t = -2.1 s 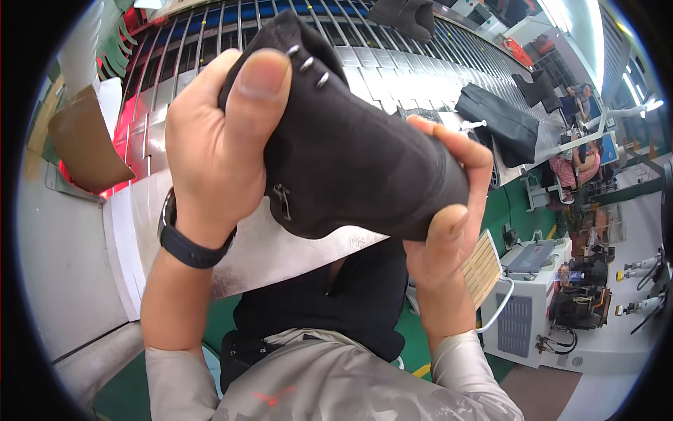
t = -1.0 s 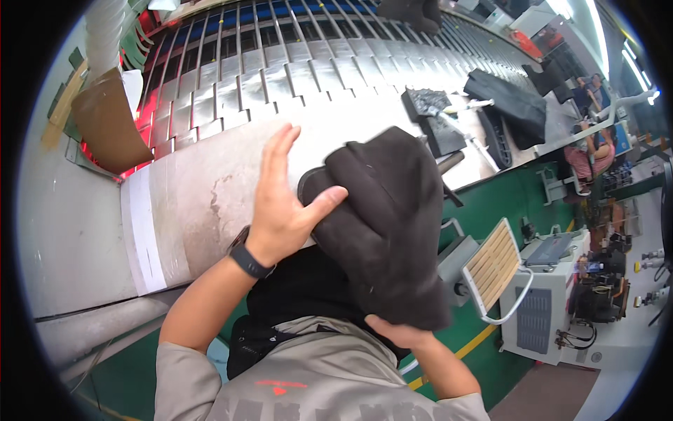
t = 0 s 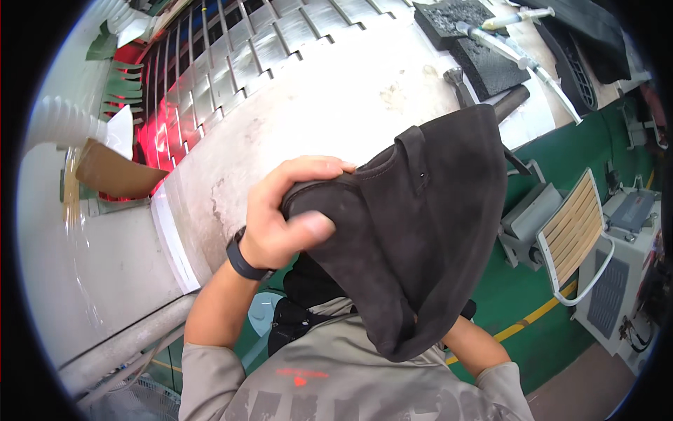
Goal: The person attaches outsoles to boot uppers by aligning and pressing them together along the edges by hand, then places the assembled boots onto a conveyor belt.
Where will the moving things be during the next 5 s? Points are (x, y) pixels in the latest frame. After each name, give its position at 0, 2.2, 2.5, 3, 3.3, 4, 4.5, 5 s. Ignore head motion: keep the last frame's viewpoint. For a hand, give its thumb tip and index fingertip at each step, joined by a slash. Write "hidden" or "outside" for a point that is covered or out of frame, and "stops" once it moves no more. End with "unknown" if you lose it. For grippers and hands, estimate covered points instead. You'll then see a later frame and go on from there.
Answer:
dark suede zip boot with sole: (405, 237) (399, 147) (414, 71) (415, 112) (349, 147) (392, 140) (379, 139) (296, 131)
left hand: (330, 226)/(333, 172) (197, 135)/(203, 100) unknown
right hand: (387, 278)/(395, 252) (362, 236)/(385, 194) (358, 233)/(371, 205) (353, 234)/(373, 200) (322, 270)/(336, 219) (370, 250)/(387, 198) (352, 299)/(369, 240) (399, 26)/(326, 26)

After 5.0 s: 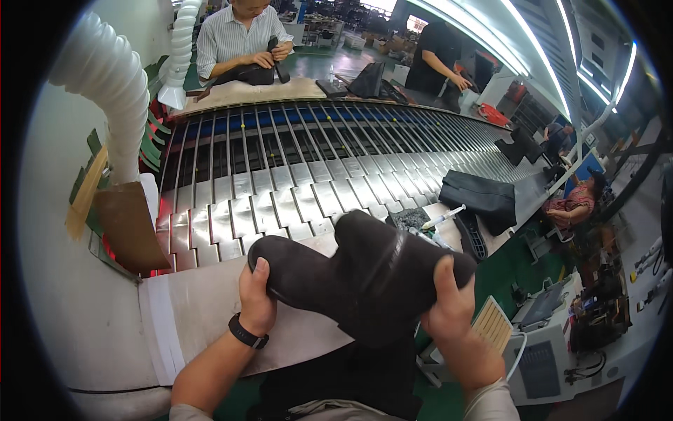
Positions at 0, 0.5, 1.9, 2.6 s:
dark suede zip boot with sole: (363, 279) (322, 152) (344, 174) (344, 174)
left hand: (258, 258)/(278, 246) (311, 287)/(307, 277) (344, 420)/(341, 410) (161, 241)/(153, 227)
right hand: (434, 259)/(411, 250) (344, 110)/(344, 123) outside/(299, 394) (355, 298)/(357, 292)

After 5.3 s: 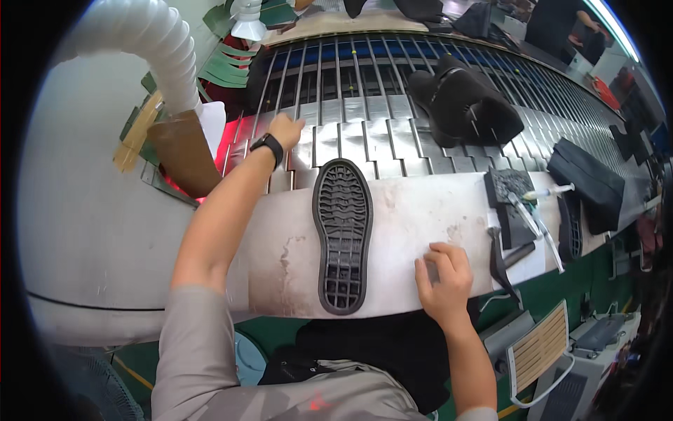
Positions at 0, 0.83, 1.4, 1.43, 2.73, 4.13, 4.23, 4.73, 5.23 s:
dark suede zip boot upper: hidden (284, 56) (323, 60) (328, 80) (444, 357) (445, 374) (432, 379) (396, 396) (394, 394)
black rubber outsole: (342, 236) (342, 236) (342, 236) (342, 236) (341, 223) (344, 332) (347, 329) (363, 325) (364, 326)
left hand: (302, 118)/(291, 125) (267, 84)/(256, 64) (253, 99)/(234, 66) (249, 141)/(236, 95) (331, 152)/(334, 144) (305, 356)/(359, 278) (296, 381)/(360, 270) (345, 412)/(392, 301) (348, 405)/(394, 306)
right hand: (423, 263)/(430, 260) (418, 272)/(427, 266) (377, 337)/(383, 315) (377, 344)/(387, 312) (439, 362)/(421, 354) (421, 370)/(390, 377) (416, 369)/(385, 374) (430, 356)/(405, 352) (398, 360)/(380, 357)

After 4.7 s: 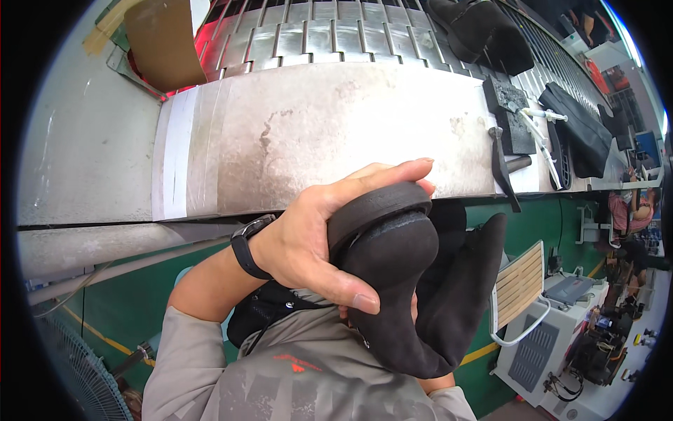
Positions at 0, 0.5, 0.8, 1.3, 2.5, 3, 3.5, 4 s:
dark suede zip boot upper: (410, 305) (408, 302) (408, 303) (407, 294) (431, 277) (447, 275) (450, 276) (420, 146)
black rubber outsole: (368, 208) (369, 211) (368, 211) (378, 198) (429, 198) (455, 169) (493, 120) (477, 81)
left hand: (368, 324)/(417, 159) (369, 313)/(420, 165) (371, 312)/(418, 169) (405, 255)/(412, 156) (403, 234)/(421, 174) (407, 234)/(429, 173) (472, 223)/(485, 59) (440, 131)/(423, 7)
right hand: (433, 262)/(403, 259) (398, 267)/(375, 266) (383, 269)/(370, 265) (353, 282)/(344, 280) (397, 276)/(368, 294) (402, 262)/(370, 265) (461, 236)/(434, 196) (381, 182)/(395, 167)

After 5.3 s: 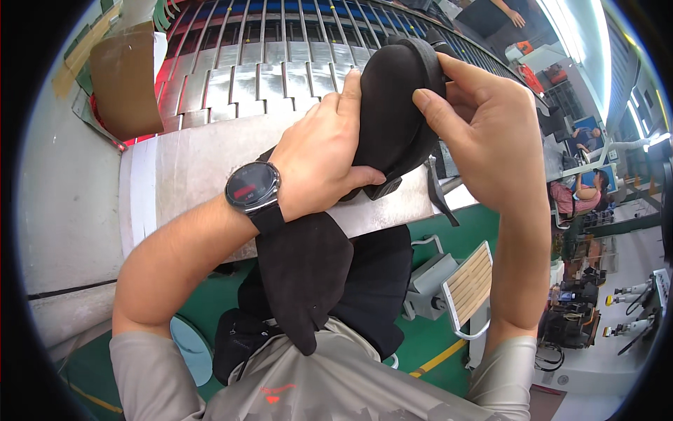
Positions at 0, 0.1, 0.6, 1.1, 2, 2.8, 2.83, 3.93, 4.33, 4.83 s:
dark suede zip boot upper: (352, 174) (348, 176) (312, 175) (305, 181) (323, 182) (353, 157) (354, 156) (312, 170) (325, 153) (336, 161)
black rubber outsole: (423, 137) (411, 149) (380, 116) (375, 115) (390, 112) (396, 154) (398, 155) (391, 159) (399, 152) (400, 147)
left hand: (375, 171)/(351, 71) (374, 168)/(348, 68) (350, 143)/(342, 63) (356, 147)/(364, 64) (350, 156)/(324, 66) (358, 166)/(336, 70) (357, 169)/(336, 73) (342, 155)/(303, 77) (389, 117)/(346, 73) (395, 134)/(367, 81)
right hand: (422, 100)/(428, 69) (416, 102)/(425, 67) (363, 130)/(374, 102) (360, 132)/(373, 108) (386, 78)/(410, 111) (398, 36)/(433, 92) (401, 33)/(433, 91) (396, 238)/(398, 194) (413, 162)/(374, 149) (395, 164)/(377, 167)

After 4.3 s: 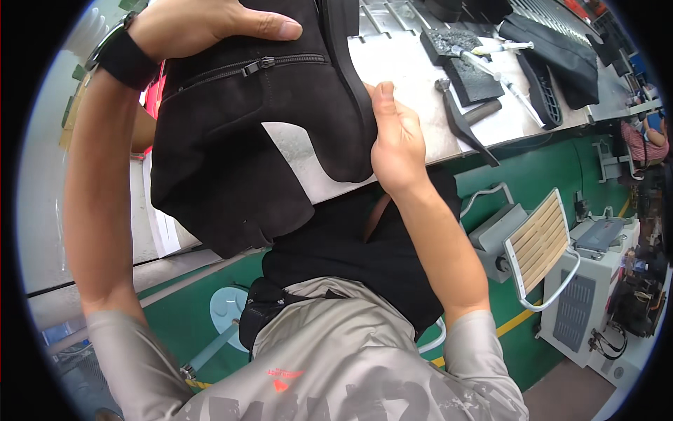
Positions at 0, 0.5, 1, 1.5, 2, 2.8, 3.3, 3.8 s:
dark suede zip boot upper: (252, 105) (253, 110) (249, 124) (244, 122) (246, 127) (284, 93) (246, 109) (287, 71)
black rubber outsole: (352, 74) (342, 67) (345, 87) (342, 69) (342, 57) (364, 60) (345, 65) (382, 41)
left hand: (292, 39)/(246, 23) (307, 54)/(252, 19) (282, 71)/(238, 12) (281, 68)/(235, 26) (284, 76)/outside (301, 128)/(263, 8) (287, 52)/(245, 10) (281, 110)/outside
right hand: (381, 81)/(336, 81) (350, 89)/(342, 100) outside outside outside outside outside (419, 40)/outside

